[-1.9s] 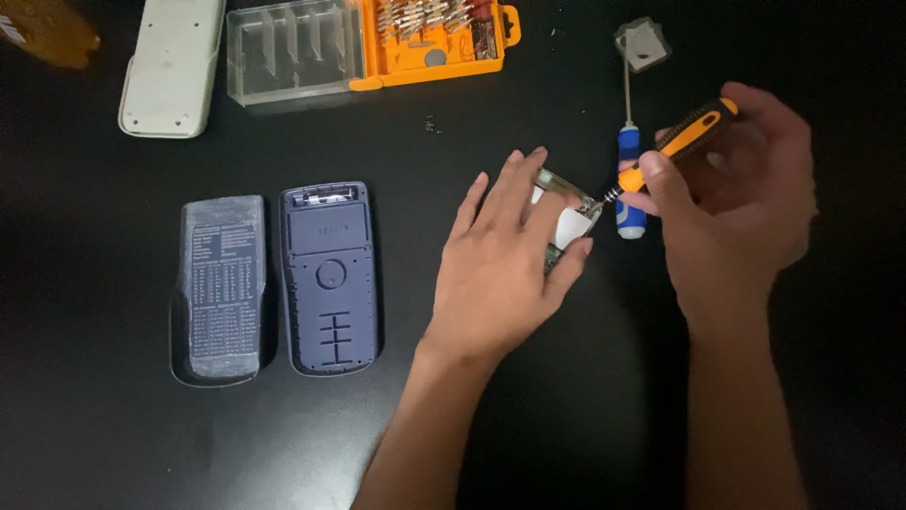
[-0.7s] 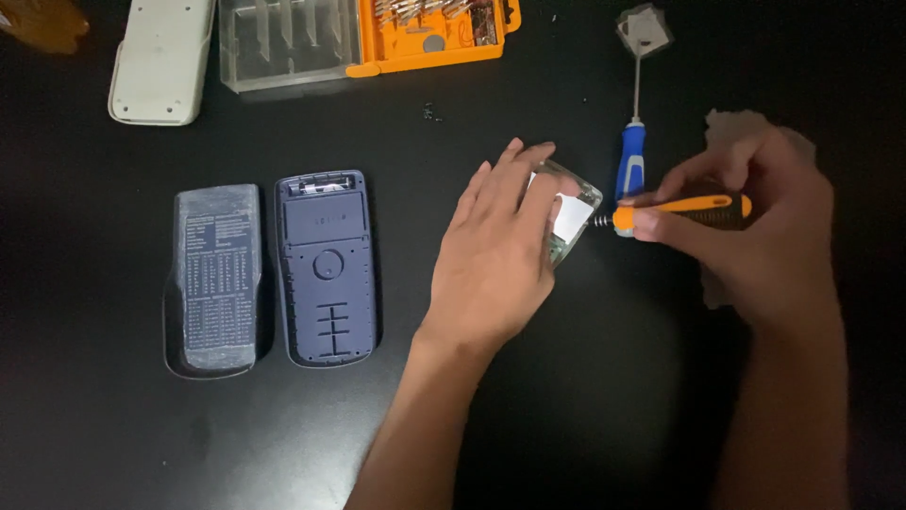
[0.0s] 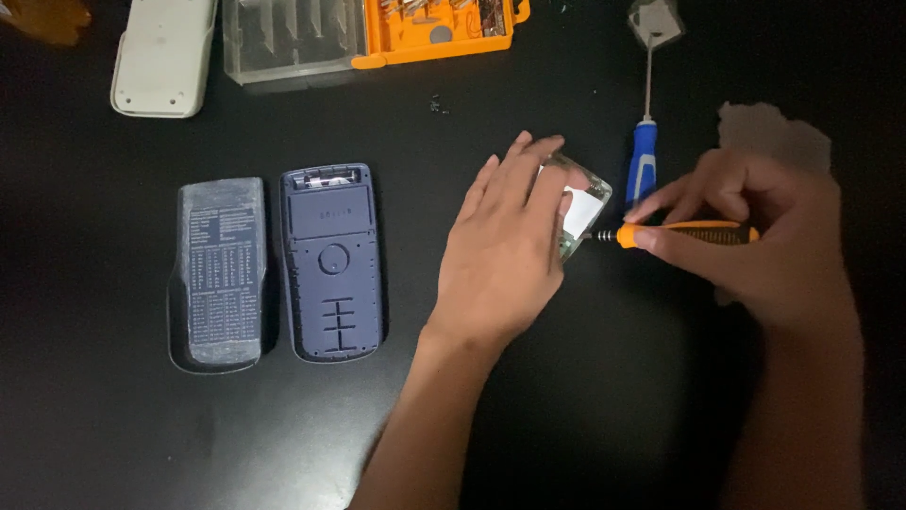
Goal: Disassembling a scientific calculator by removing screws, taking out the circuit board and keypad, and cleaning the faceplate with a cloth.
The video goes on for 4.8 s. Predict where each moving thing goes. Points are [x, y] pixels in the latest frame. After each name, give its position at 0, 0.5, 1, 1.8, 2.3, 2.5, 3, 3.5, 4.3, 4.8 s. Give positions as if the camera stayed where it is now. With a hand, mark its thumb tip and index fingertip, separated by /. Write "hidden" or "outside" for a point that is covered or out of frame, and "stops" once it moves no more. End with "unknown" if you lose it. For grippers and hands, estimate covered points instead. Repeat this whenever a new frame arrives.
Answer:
orange and black screwdriver: [677, 235] [674, 235] [677, 233] [643, 243] [671, 238] [676, 232] [669, 219] [665, 217] [667, 211] [673, 187]
green circuit board with display: [569, 238] [567, 238] [558, 230] [546, 222] [434, 235] [372, 232] [430, 262] [441, 250] [416, 250] [415, 257]
silver calculator faceplate: [576, 238] [575, 238] [583, 213] [586, 201] [525, 239] stops
dark blue calculator back case: [333, 262] [333, 262] [333, 262] [333, 262] [333, 262] [333, 262] [333, 262] [333, 262] [290, 264] [294, 258]
blue slide cover with label: [219, 273] [219, 273] [219, 273] [219, 273] [219, 273] [219, 273] [219, 273] [219, 273] [193, 282] [202, 277]
left hand: [563, 204]/[576, 186] [562, 200]/[576, 186] [595, 215]/[575, 183] [575, 200]/[563, 161] [384, 132]/[429, 89] [284, 128]/[336, 87] [436, 149]/[437, 129] [484, 171]/[445, 155] [431, 169]/[407, 143] [442, 155]/[425, 133]
right hand: [639, 242]/[722, 243] [642, 243]/[712, 243] [649, 242]/[716, 241] [615, 251]/[686, 252] [645, 242]/[714, 238] [650, 230]/[722, 234] [654, 223]/[703, 213] [648, 217]/[684, 204] [645, 210]/[680, 192] [652, 192]/[691, 166]

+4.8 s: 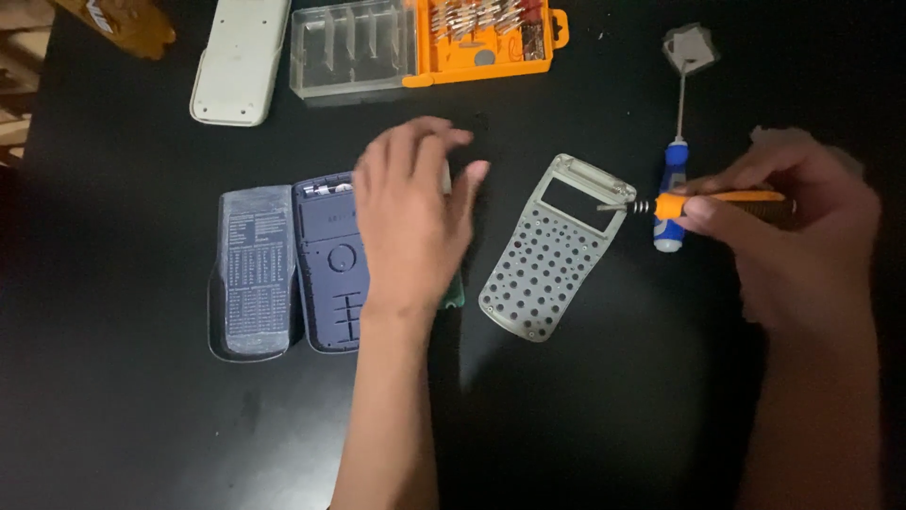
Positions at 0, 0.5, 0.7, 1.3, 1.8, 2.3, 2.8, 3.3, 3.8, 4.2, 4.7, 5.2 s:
orange and black screwdriver: [708, 205] [727, 165] [712, 167] [702, 166] [748, 206] [672, 213] [651, 253] [648, 244] [556, 257] [562, 253] [537, 260] [524, 268]
green circuit board with display: [452, 262] [415, 232] stops
grey rubber keypad membrane: [539, 271] [560, 244] [568, 240] [568, 243] [572, 255] [574, 250] [539, 212] [478, 219] [483, 229] [494, 225] [499, 220] [498, 207]
silver calculator faceplate: [556, 246] [561, 233] [563, 229] [563, 229] [569, 229] [569, 226] [564, 226] [562, 230] [570, 218] stops
left hand: [484, 167]/[469, 146] [595, 257]/[580, 199] [602, 245]/[577, 191] [599, 246]/[577, 211] [567, 216]/[590, 206] [573, 217]/[593, 207] [542, 192]/[531, 172] [456, 164]/[459, 159] [481, 174]/[481, 169] [496, 173]/[496, 171] [504, 176]/[510, 169] [462, 176]/[485, 163]
right hand: [686, 209]/[726, 185] [732, 163]/[797, 106] [709, 167]/[768, 108] [700, 167]/[751, 111] [738, 158]/[775, 109] [619, 235]/[623, 183] [601, 313]/[580, 223] [588, 289]/[573, 211] [517, 262]/[508, 232] [523, 258]/[519, 223] [496, 270]/[500, 233] [497, 255]/[488, 240]

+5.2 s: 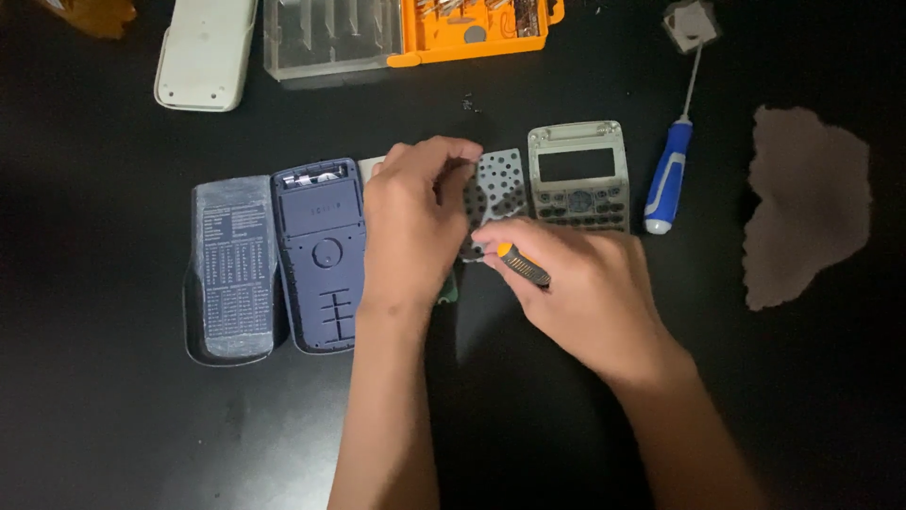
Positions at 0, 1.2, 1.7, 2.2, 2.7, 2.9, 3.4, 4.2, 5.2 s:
orange and black screwdriver: [525, 266] [756, 176] outside outside outside stops
blue screwdriver: [677, 142] [677, 142] [677, 142] [677, 142] [677, 142] [683, 153] [718, 143] [731, 142] [731, 142]
silver calculator faceplate: [580, 210] [580, 210] [604, 221] [604, 221] [605, 214] [595, 216] [593, 216] [618, 198] [638, 172]
bunch of calculator keys: [582, 213] [582, 213] [595, 254] [596, 255] [622, 243] [621, 241] [619, 235] [615, 226] [661, 217]
left hand: [456, 170]/[481, 155] [496, 160]/[500, 132] [607, 238]/[594, 181] [618, 242]/[607, 183] [665, 238]/[635, 174] [647, 219]/[643, 165] [628, 238]/[646, 160] [655, 196]/[605, 119] [726, 240]/[674, 123]
right hand: [495, 254]/[485, 237] [690, 155]/[716, 128] [895, 201]/outside [893, 190]/outside [814, 142]/[827, 120] [689, 146]/[689, 136] [689, 192]/[688, 151] [675, 160]/[623, 116] [725, 204]/[638, 137]

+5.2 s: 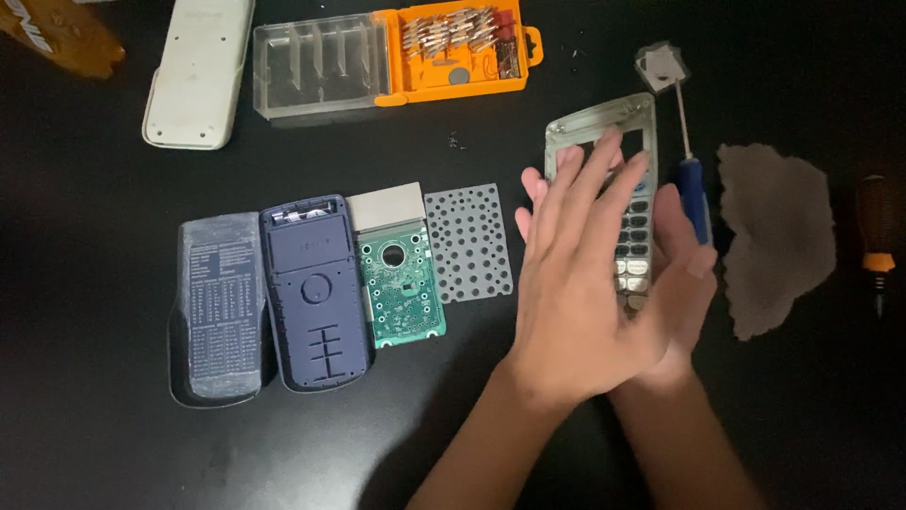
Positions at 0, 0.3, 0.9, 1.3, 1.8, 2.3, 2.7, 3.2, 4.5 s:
silver calculator faceplate: [606, 207] [603, 207] [594, 202] [605, 190] [607, 184] [586, 190] [573, 191] [566, 195] [587, 201]
bunch of calculator keys: [633, 244] [637, 245] [634, 251] [628, 253] hidden hidden hidden [547, 280] [551, 246]
left hand: [692, 268]/[640, 158] [699, 283]/[641, 152] [683, 279]/[629, 146] [682, 257]/[626, 134] [646, 198]/[575, 163] [575, 205]/[582, 134] [550, 202]/[573, 139] [537, 197]/[572, 133] [515, 206]/[564, 151]
right hand: [693, 231]/[610, 167] [703, 243]/[620, 166] [673, 217]/[612, 153] [594, 201]/[576, 163] [614, 212]/[605, 169] [605, 230]/[608, 182] [602, 234]/[610, 185] unknown

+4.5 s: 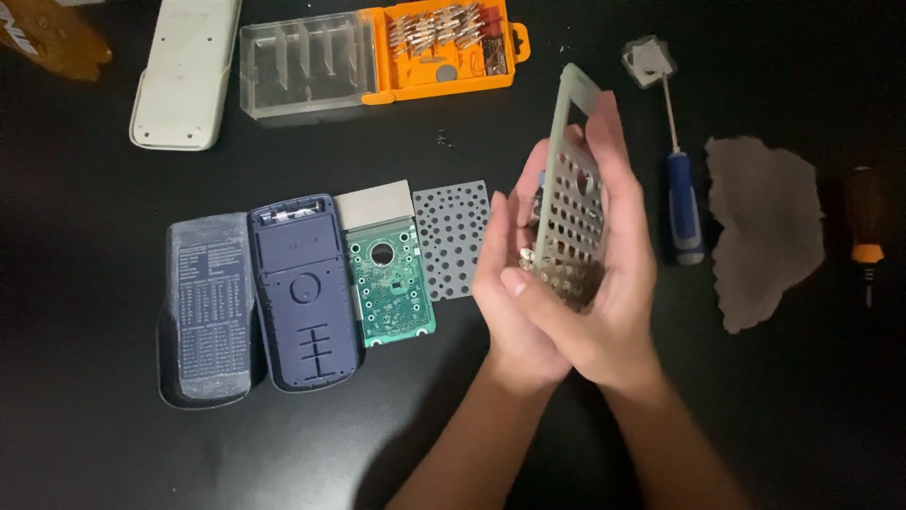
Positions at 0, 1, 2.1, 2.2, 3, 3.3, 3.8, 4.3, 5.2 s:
silver calculator faceplate: [571, 195] [565, 197] [670, 173] [672, 170] [670, 175] [726, 167] [601, 217] stops
bunch of calculator keys: [538, 241] [553, 247] [557, 245] [558, 245] [555, 245] [552, 243] [549, 240] [545, 239] [353, 232]
left hand: [502, 202]/[551, 146] [509, 205]/[576, 162] [493, 207]/[546, 156] [492, 208]/[546, 155] [487, 206]/[546, 152] [486, 203]/[540, 151] [482, 202]/[536, 148] [481, 201]/[533, 146] [260, 214]/[296, 134]
right hand: [515, 230]/[584, 125] [512, 258]/[580, 130] [754, 244]/[686, 115] [742, 229]/[676, 103] [770, 210]/[701, 116] [807, 193]/[756, 98] [694, 210]/[709, 121] [688, 186]/[702, 124] [723, 168]/[735, 130]

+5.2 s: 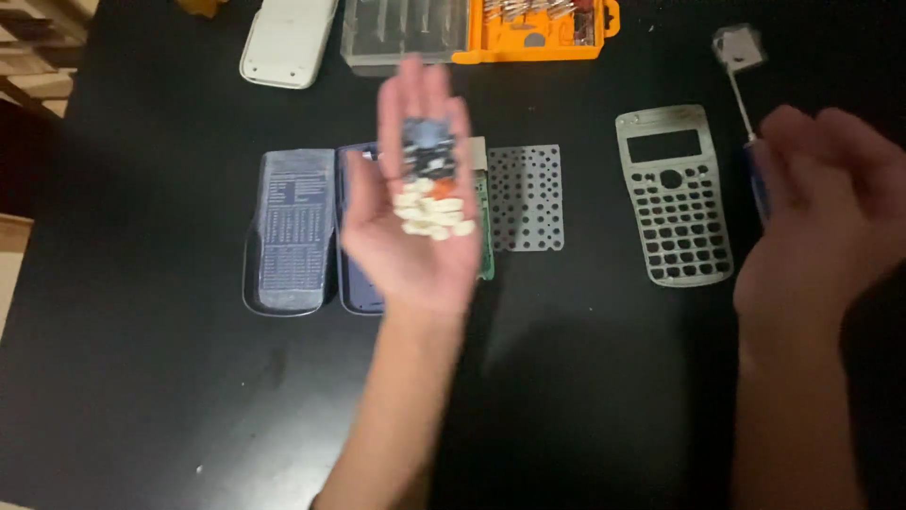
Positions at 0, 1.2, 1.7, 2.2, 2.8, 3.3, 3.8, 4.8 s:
bunch of calculator keys: [430, 181] [282, 245] [293, 247] [301, 241] [332, 255] [375, 263] stops
left hand: [356, 150]/[395, 80] [190, 234]/[244, 174] [200, 233]/[265, 174] [215, 231]/[279, 173] [220, 233]/[286, 175] [224, 235]/[288, 172] [264, 223]/[312, 171] [360, 233]/[357, 197]
right hand: [811, 157]/[832, 118] [814, 154]/[840, 112] [813, 151]/[843, 113] [819, 155]/[845, 113] [817, 155]/[847, 112] [819, 154]/[844, 112] [822, 151]/[847, 112] [794, 135]/[814, 108]

